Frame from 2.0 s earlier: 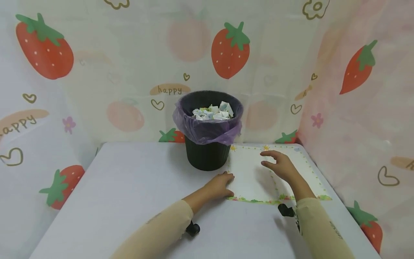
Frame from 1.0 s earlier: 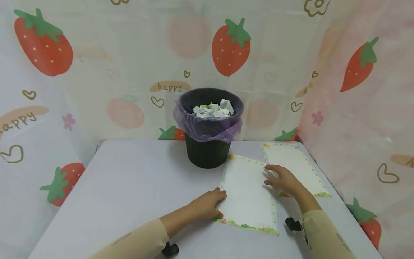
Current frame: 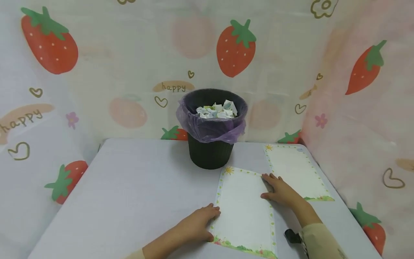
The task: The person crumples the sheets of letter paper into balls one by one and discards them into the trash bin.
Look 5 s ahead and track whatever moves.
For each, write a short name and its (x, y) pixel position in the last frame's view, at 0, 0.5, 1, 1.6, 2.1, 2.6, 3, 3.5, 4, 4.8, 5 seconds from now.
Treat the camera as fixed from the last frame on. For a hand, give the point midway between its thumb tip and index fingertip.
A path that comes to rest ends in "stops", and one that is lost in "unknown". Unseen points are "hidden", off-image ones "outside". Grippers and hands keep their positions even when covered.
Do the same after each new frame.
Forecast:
white letter paper with decorated border: (245, 210) (246, 208) (246, 207) (246, 205) (247, 197) (246, 179) (235, 166) (224, 166) (222, 169) (207, 163) (204, 161)
left hand: (215, 221) (214, 220) (214, 219) (214, 210) (213, 193) (209, 183) (204, 178) (198, 173) (202, 172) (199, 170) (196, 169)
right hand: (255, 181) (258, 175) (264, 180) (266, 181) (269, 176) (270, 164) (256, 155) (247, 155) (243, 158) (230, 159) (230, 153)

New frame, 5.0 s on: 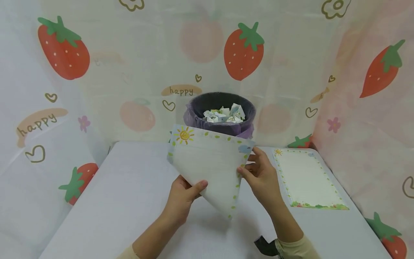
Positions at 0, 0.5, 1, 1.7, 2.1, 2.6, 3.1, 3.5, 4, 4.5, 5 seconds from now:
white letter paper with decorated border: (210, 165) (204, 166) (204, 174) (212, 185) (214, 187) (210, 183) (205, 174) (207, 176) (208, 179) (209, 183) (206, 183)
left hand: (203, 173) (202, 172) (192, 163) (193, 162) (203, 172) (203, 178) (199, 169) (207, 175) (205, 181) (201, 176) (200, 175)
right hand: (237, 157) (223, 163) (219, 177) (219, 182) (219, 184) (214, 187) (217, 184) (219, 186) (214, 185) (228, 191) (212, 195)

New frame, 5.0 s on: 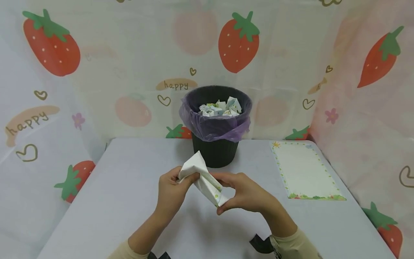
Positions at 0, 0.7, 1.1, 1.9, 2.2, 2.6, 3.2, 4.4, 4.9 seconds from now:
white letter paper with decorated border: (202, 178) (204, 172) (204, 170) (203, 174) (203, 179) (204, 177) (205, 180) (208, 180) (213, 175)
left hand: (197, 171) (208, 178) (205, 175) (204, 177) (203, 181) (204, 172) (200, 173) (202, 176) (207, 174)
right hand: (209, 190) (205, 182) (205, 179) (208, 171) (205, 179) (209, 177) (212, 177) (206, 178) (210, 173)

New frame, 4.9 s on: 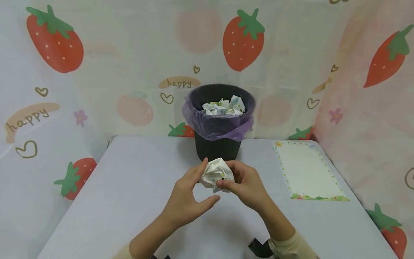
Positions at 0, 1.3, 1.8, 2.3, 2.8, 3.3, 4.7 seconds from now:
white letter paper with decorated border: (217, 175) (216, 180) (214, 181) (212, 183) (215, 185) (215, 186) (212, 176)
left hand: (211, 174) (212, 177) (211, 178) (209, 177) (213, 182) (215, 185) (208, 173)
right hand: (213, 173) (218, 179) (216, 175) (213, 172) (218, 168) (214, 171) (212, 173)

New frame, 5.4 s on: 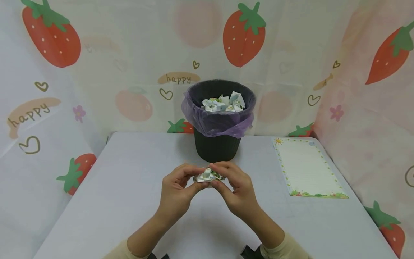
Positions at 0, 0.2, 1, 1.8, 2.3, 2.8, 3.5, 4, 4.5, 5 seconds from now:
white letter paper with decorated border: (210, 176) (211, 177) (205, 168) (209, 177) (210, 176) (213, 171) (215, 169) (217, 168) (220, 165) (229, 155)
left hand: (205, 174) (205, 175) (201, 167) (206, 175) (205, 173) (203, 168) (189, 134) (191, 112) (194, 100) (198, 101)
right hand: (208, 172) (208, 172) (208, 168) (206, 175) (207, 174) (211, 168) (213, 166) (215, 165) (218, 162) (227, 152)

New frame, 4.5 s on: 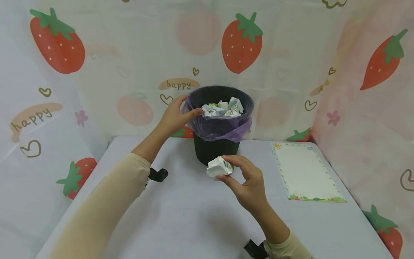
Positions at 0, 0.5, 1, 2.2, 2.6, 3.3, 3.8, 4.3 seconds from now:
white letter paper with decorated border: (219, 168) (228, 158) (235, 130) (232, 69) (231, 68) (226, 80) (222, 101) (222, 101)
right hand: (217, 165) (226, 155) (232, 128) (228, 69) (225, 70) (222, 79) (224, 80) (228, 85)

